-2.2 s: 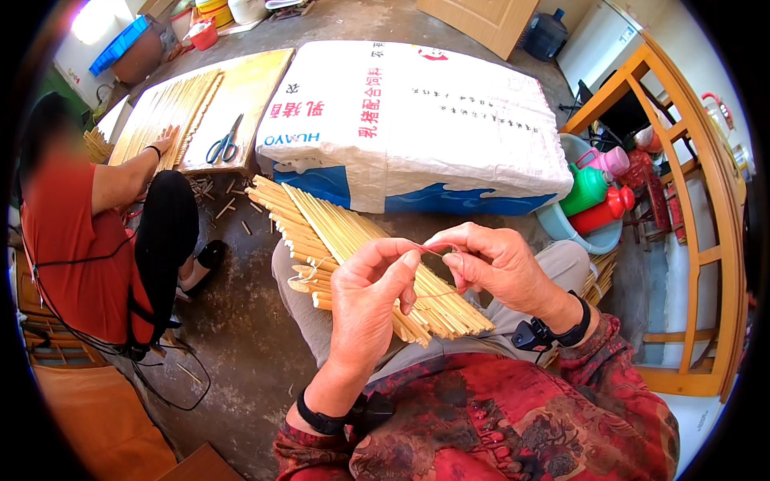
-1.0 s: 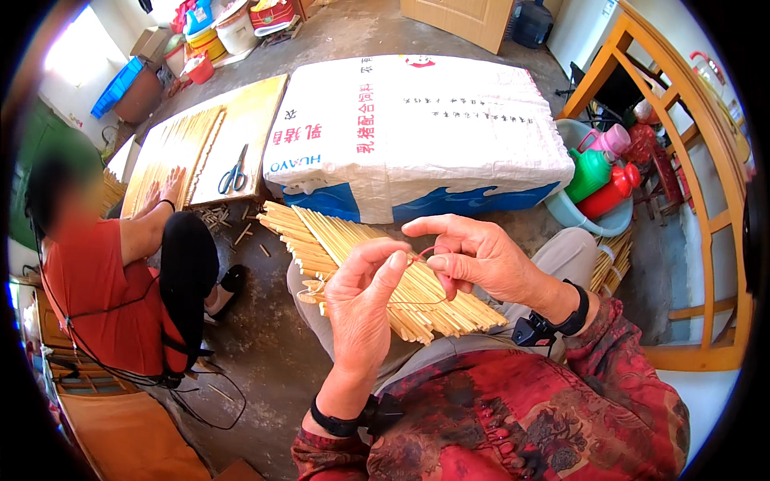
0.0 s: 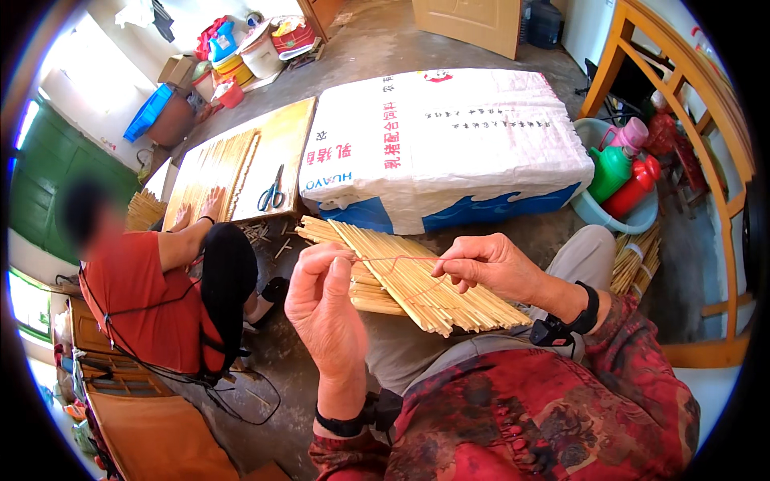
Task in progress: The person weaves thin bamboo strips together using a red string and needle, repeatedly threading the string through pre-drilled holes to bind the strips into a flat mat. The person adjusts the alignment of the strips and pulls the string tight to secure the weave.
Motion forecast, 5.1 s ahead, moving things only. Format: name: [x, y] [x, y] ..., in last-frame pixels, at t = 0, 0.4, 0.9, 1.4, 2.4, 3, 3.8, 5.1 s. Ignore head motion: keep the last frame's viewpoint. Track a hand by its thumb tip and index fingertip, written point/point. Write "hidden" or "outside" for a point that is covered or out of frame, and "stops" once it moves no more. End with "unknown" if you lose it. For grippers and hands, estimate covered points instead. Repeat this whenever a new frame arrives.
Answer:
needle with red string: [375, 259] [331, 272] [388, 267] [383, 273] [409, 299] [409, 305] stops
left hand: [336, 263]/[341, 258] [291, 271]/[294, 270] [368, 264]/[367, 263] [363, 273]/[352, 270] [351, 299]/[340, 281] [359, 299]/[335, 281] [360, 297]/[338, 284] [366, 296]/[343, 288]
right hand: [445, 267]/[432, 273] [449, 275]/[439, 274] [409, 281]/[402, 273] [447, 256]/[429, 233] [424, 298]/[413, 298] [430, 301]/[423, 303] [434, 301]/[422, 303] [448, 306]/[416, 301]

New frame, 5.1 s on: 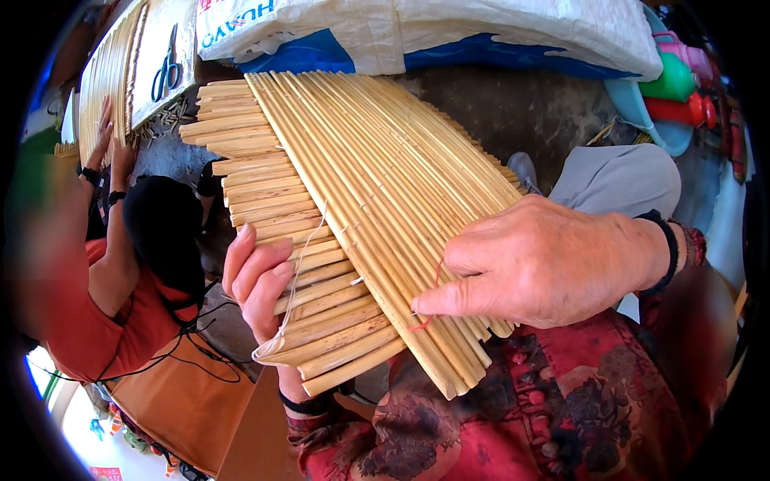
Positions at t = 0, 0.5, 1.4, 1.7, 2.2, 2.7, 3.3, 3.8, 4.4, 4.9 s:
bamboo strip mat: [361, 210] [362, 208] [351, 220] [370, 210] [381, 191] [367, 206] [361, 203] stops
needle with red string: [416, 313] [421, 310] [422, 307] [423, 308] [428, 320] [438, 312] [442, 311] [441, 313] [437, 311] hidden
left hand: [325, 283]/[279, 270] [328, 274]/[290, 265] [337, 278]/[291, 249] [317, 284]/[319, 242] [329, 281]/[360, 252] [334, 275]/[358, 249] [341, 275]/[354, 251] [348, 272]/[353, 254] [349, 273]/[354, 256] [354, 267]/[357, 247]
right hand: [480, 304]/[425, 305] [482, 306]/[439, 299] [477, 307]/[460, 301] [481, 305]/[475, 293] [482, 316]/[486, 297] [519, 301]/[478, 292] [524, 318]/[476, 294] [507, 329]/[468, 302] [493, 325]/[463, 303] [478, 316]/[469, 302]

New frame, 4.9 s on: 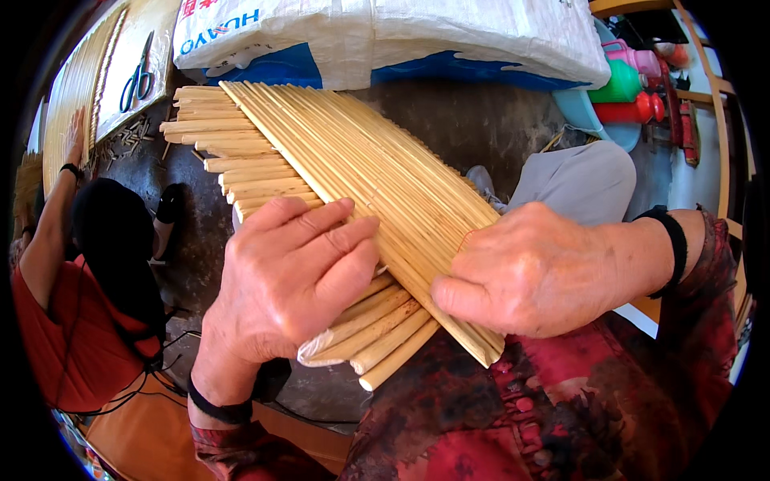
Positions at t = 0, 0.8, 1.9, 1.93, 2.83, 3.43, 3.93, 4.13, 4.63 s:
bamboo strip mat: [359, 202] [402, 145] [388, 151] [389, 154] [372, 197] [364, 200] [357, 200] [349, 201] [413, 115]
left hand: [350, 268]/[354, 245] [486, 173]/[456, 94] [447, 196]/[434, 146] [440, 204]/[434, 157] [369, 316]/[399, 277] [359, 319]/[387, 274] [360, 312]/[382, 268] [358, 281]/[371, 232] [440, 117]/[362, 3]
right hand: [477, 301]/[467, 288] [542, 140]/[516, 126] [526, 180]/[516, 171] [524, 189]/[516, 178] [487, 292]/[492, 272] [460, 285]/[457, 269] [455, 288]/[464, 256] [455, 286]/[455, 264] [540, 137]/[524, 135]

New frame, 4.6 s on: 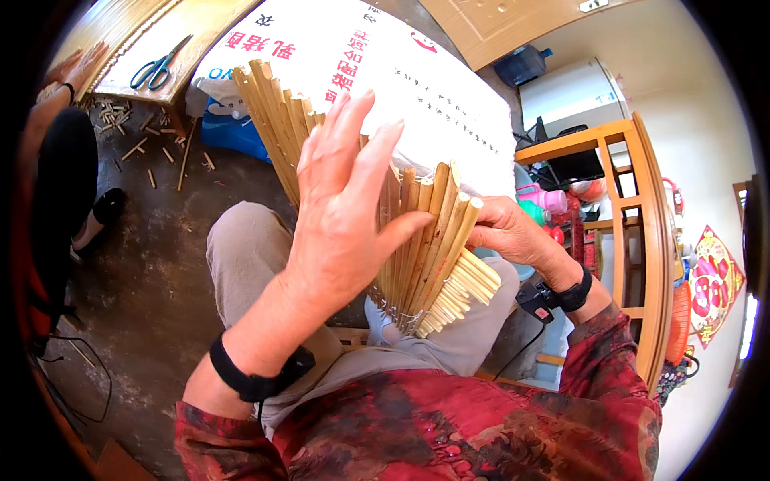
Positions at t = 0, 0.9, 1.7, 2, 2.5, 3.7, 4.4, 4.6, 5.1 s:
bamboo strip mat: [379, 204] [367, 213] [368, 210] [368, 209] [368, 207] [366, 220] [364, 215] [362, 217] [354, 213]
left hand: [397, 210]/[396, 123] [421, 255]/[399, 269] [426, 249]/[402, 268] [424, 250]/[401, 268] [418, 251]/[394, 269] [416, 249]/[388, 265] [409, 255]/[388, 264] [409, 261]/[387, 266] [401, 264]/[379, 269]
right hand: [456, 237]/[444, 237] [454, 233]/[440, 228] [462, 232]/[447, 225] [464, 237]/[450, 229] [461, 244]/[451, 230] [460, 263]/[451, 245] [463, 244]/[451, 233] [462, 249]/[448, 240] [453, 250]/[439, 244]

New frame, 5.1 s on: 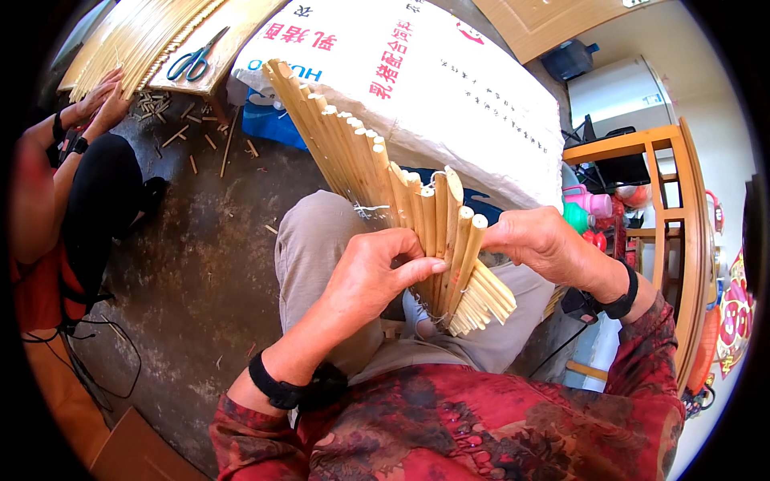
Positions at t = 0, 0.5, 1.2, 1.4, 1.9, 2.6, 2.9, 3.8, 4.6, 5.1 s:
bamboo strip mat: [395, 210] [396, 207] [421, 224] [432, 230] [582, 298] [581, 309] [599, 308] [553, 271] [535, 259] [535, 258]
left hand: [439, 266]/[417, 269] [437, 268]/[421, 266] [406, 234]/[426, 149] [418, 231]/[442, 164] [584, 278]/[579, 212] [621, 251]/[601, 170] [647, 240]/[605, 143] [622, 173]/[577, 144] [595, 170]/[556, 147] [540, 197]/[532, 166]
right hand: [492, 256]/[479, 248] [492, 256]/[479, 244] [479, 312]/[504, 265] [503, 281]/[504, 257] [655, 259]/[645, 227] [664, 213]/[660, 157] [682, 225]/[678, 167] [628, 216]/[624, 195] [613, 214]/[606, 199] [597, 233]/[595, 211]

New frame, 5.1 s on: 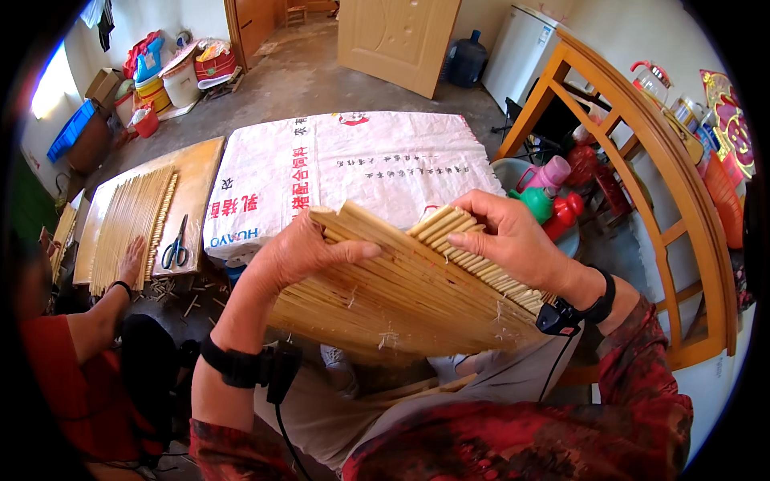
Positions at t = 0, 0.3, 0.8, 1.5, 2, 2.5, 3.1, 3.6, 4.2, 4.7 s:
bamboo strip mat: [403, 295] [372, 329] [376, 350] [372, 345] [371, 344] [369, 345] [413, 301] [455, 286] [462, 280] [443, 261]
needle with red string: [403, 288] [403, 288] [430, 374] [434, 371] [430, 367] [421, 355] [433, 323] [445, 259] [456, 264] [483, 258]
left hand: [375, 253]/[375, 230] [377, 360]/[387, 340] [387, 402]/[402, 381] [398, 399]/[404, 384] [400, 394]/[405, 381] [400, 390]/[405, 373] [420, 305]/[411, 293] [439, 265]/[428, 255] [448, 253]/[431, 247] [419, 233]/[405, 221]
right hand: [450, 241]/[444, 224] [462, 370]/[443, 334] [460, 373]/[454, 369] [466, 373]/[461, 366] [459, 378]/[454, 371] [437, 380]/[433, 371] [489, 323]/[496, 314] [450, 263]/[446, 268] [457, 282]/[456, 288] [492, 271]/[493, 271]

